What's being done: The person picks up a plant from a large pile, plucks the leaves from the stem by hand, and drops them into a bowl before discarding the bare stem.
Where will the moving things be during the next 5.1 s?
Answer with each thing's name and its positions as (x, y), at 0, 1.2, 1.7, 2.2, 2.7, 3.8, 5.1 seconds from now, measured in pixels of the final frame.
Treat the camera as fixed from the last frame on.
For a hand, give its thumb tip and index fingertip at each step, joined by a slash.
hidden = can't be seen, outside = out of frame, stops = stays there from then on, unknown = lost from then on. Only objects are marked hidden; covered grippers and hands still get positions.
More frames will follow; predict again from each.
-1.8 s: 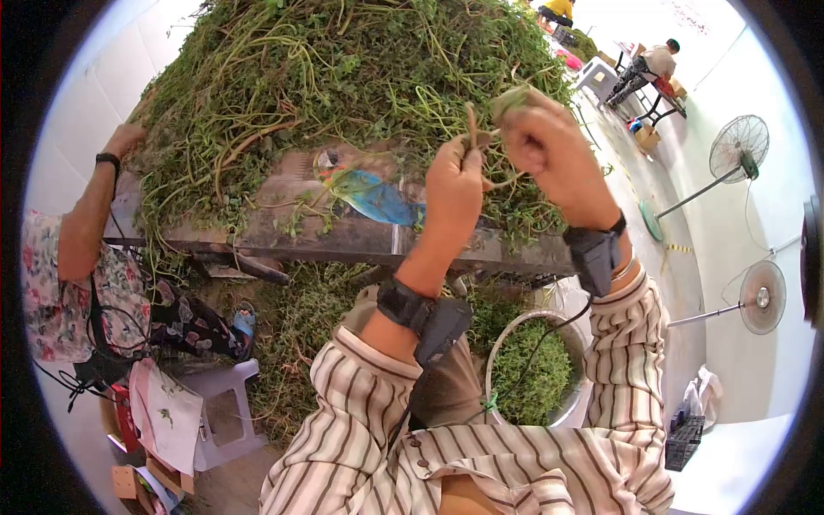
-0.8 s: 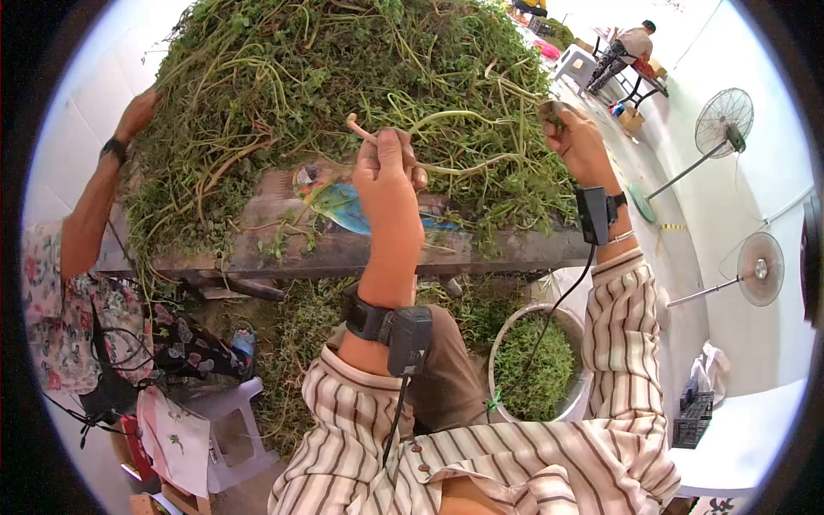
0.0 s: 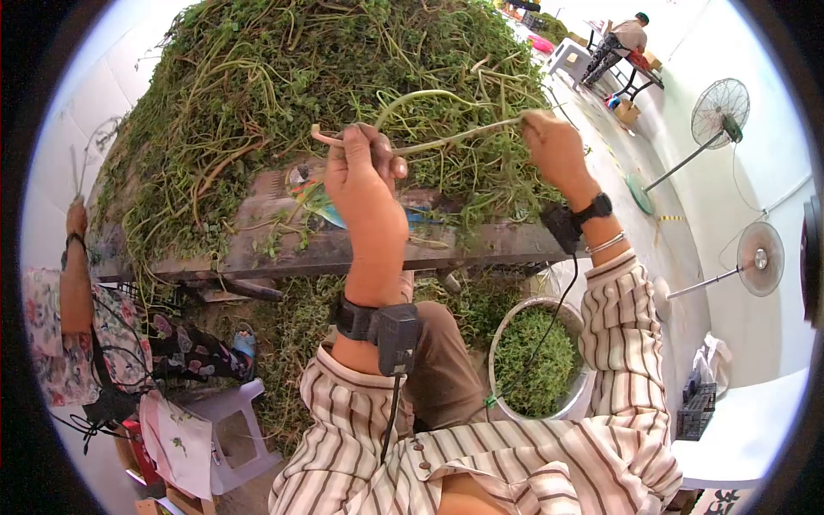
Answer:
forked plant stem with pinkish root: (386, 144) (373, 140) (456, 147) (483, 157) (453, 151) (467, 157) (459, 169)
left hand: (350, 128)/(370, 133) (327, 138)/(349, 143) (435, 137)/(457, 151) (431, 143)/(457, 159) (454, 147)/(464, 149) (466, 146)/(484, 149) (447, 148)/(465, 149)
right hand: (524, 128)/(521, 121) (471, 146)/(475, 145) (551, 93)/(553, 91) (611, 115)/(611, 115) (583, 113)/(589, 132) (491, 206)/(500, 209) (585, 321)/(584, 318)

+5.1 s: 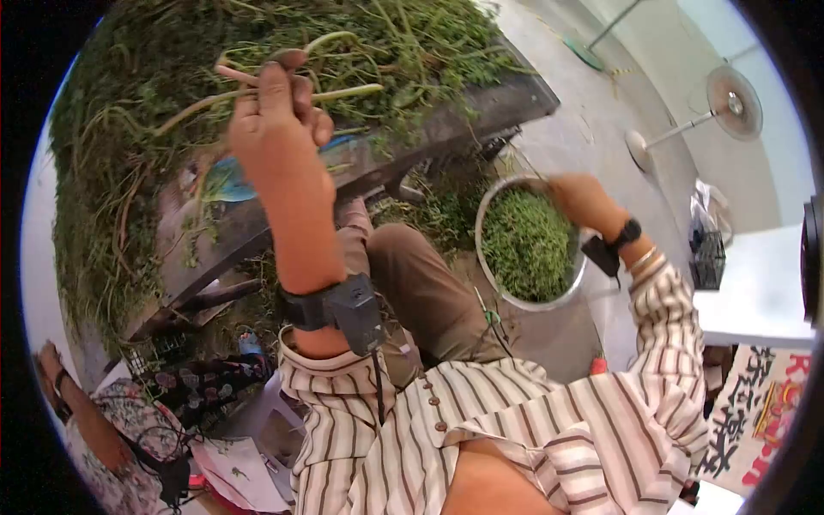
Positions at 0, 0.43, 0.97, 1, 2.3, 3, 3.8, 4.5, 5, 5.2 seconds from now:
forked plant stem with pinkish root: (299, 80) (292, 65) (282, 59) (283, 63) (295, 82) (293, 75) (378, 64) (520, 222) hidden hidden
left hand: (268, 66)/(298, 55) (256, 67)/(289, 58) (256, 66)/(285, 49) (260, 66)/(287, 49) (301, 69)/(327, 74) (298, 69)/(330, 79) (373, 104)/(367, 93) (329, 78)/(319, 59) (340, 73)/(332, 58) (333, 77)/(324, 60)
right hand: (560, 193)/(558, 189) (552, 136)/(543, 128) (389, 11)/outside (384, 1)/outside (344, 62)/(354, 48) outside (379, 52)/(369, 60) (521, 219)/(516, 219) (520, 147)/(521, 139) (496, 189)/(493, 183)

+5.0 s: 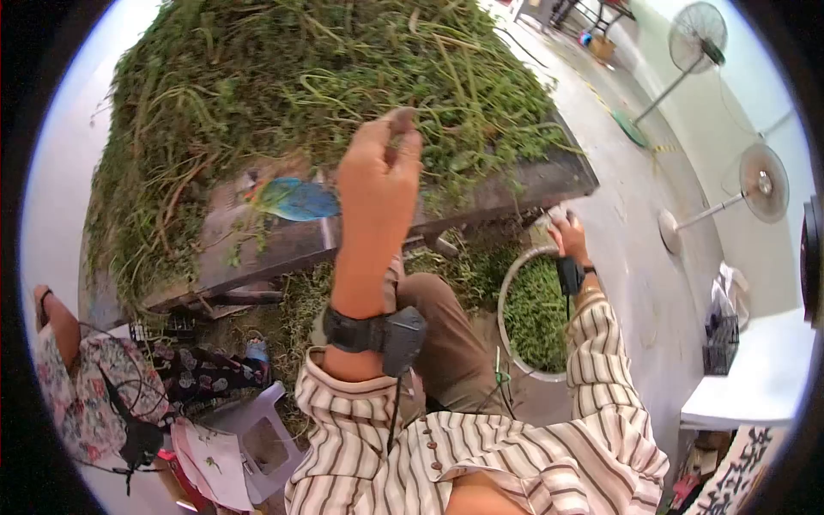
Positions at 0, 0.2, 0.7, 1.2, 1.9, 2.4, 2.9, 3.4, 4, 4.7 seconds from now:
left hand: (412, 133)/(407, 116) (406, 136)/(400, 116) (329, 142)/(330, 126) (203, 297)/(200, 276) (208, 313)/(201, 291) (207, 311)/(203, 288) (201, 322)/(198, 298) (175, 316)/(170, 299) (132, 197)/(130, 183) (148, 133)/(145, 134)
right hand: (555, 221)/(556, 213) (526, 258)/(524, 251) (524, 300)/(518, 295) (532, 307)/(522, 299) (555, 324)/(545, 315) (565, 324)/(555, 317) (523, 360)/(496, 357) (165, 429)/(169, 441) (177, 166)/(157, 197) (202, 142)/(183, 164)

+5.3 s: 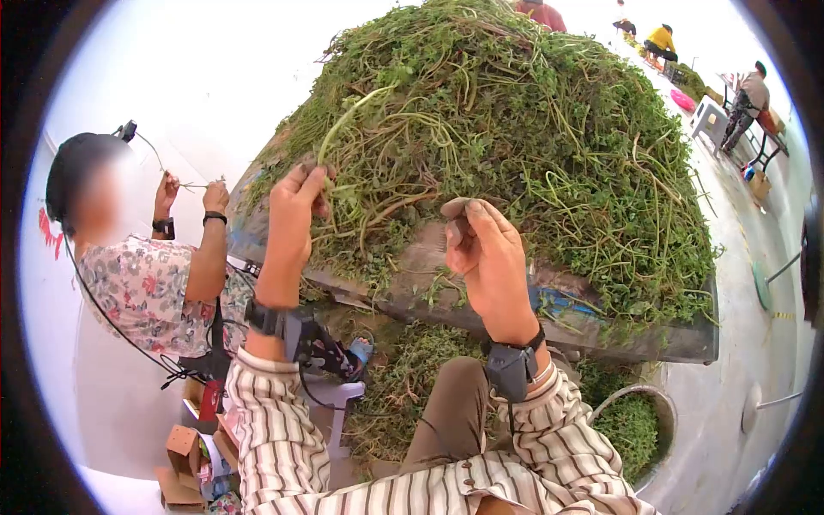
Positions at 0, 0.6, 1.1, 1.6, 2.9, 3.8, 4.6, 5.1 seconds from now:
long curved green plant stem: (337, 126) (460, 204) (450, 225) (435, 240) (300, 236) (359, 214) (434, 241) (447, 179)
left hand: (321, 169)/(334, 172) (402, 268)/(401, 254) (374, 302)/(375, 284) (337, 335)/(339, 319) (311, 293)/(320, 283) (369, 273)/(373, 270) (385, 315)/(383, 303) (374, 299)/(379, 297)
right hand: (478, 205)/(452, 209) (426, 234)/(421, 244) (442, 225)/(447, 228) (453, 224)/(459, 229) (467, 228)/(460, 230) (394, 283)/(400, 283) (409, 259)/(398, 265) (390, 291)/(394, 268)

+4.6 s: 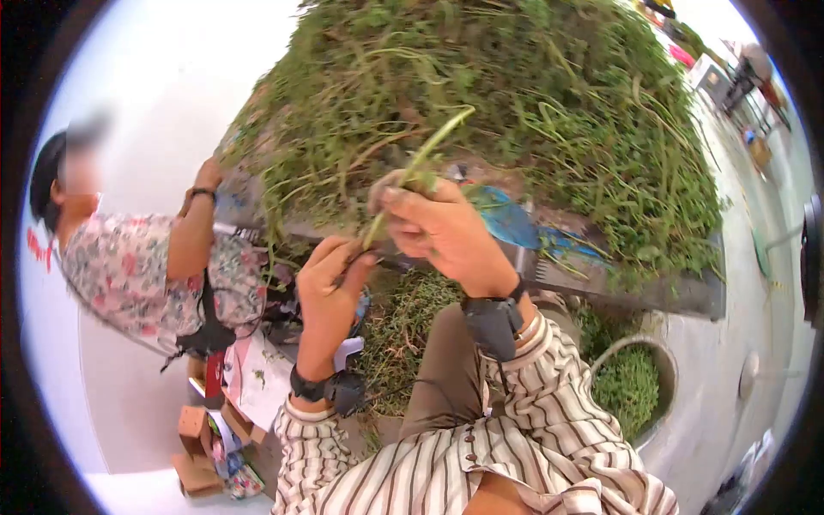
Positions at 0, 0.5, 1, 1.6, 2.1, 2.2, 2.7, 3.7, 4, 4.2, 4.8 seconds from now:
long curved green plant stem: (415, 165) (399, 98) (429, 138) (440, 156) (462, 151) (458, 151) (459, 142) (463, 122) (426, 122) (398, 148) (413, 201)
left hand: (368, 260)/(366, 247) (356, 244)/(361, 241) (332, 212)/(348, 205) (372, 237)/(378, 231) (377, 292)/(377, 280) (369, 295)/(368, 283) (373, 299)/(374, 289) (357, 258)/(346, 238) (393, 256)/(390, 269) (375, 264)/(377, 272) (416, 310)/(417, 304)
right hand: (390, 192)/(377, 200) (369, 230)/(373, 204) (355, 235)/(354, 222) (416, 168)/(408, 190) (452, 148)/(444, 167) (434, 161)/(430, 183) (417, 179)/(410, 192) (410, 193)/(411, 212) (389, 218)/(398, 225) (441, 202)/(434, 209) (667, 406)/(681, 393)

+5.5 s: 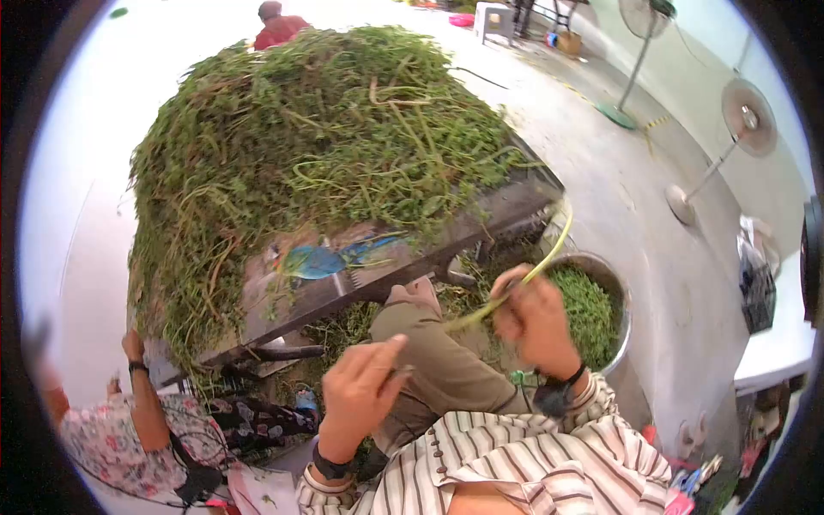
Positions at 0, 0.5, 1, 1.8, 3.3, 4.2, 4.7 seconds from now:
long curved green plant stem: (530, 274) (576, 293) hidden hidden hidden hidden hidden
branched pink and green plant stem: (390, 102) (390, 102) (390, 102) (387, 102) (223, 258) (224, 230) (239, 228)
left hand: (396, 369)/(398, 343) (300, 378)/(300, 365) (309, 376)/(307, 364) (289, 386)/(287, 376) (213, 328)/(193, 304) (229, 292)/(224, 291) (247, 294)/(242, 293)
right hand: (520, 283)/(503, 293) (577, 278)/(575, 287) (583, 206)/(576, 206) (415, 107)/(415, 102) (256, 225)/(243, 221) (278, 230)/(286, 235) (272, 236)/(282, 249)

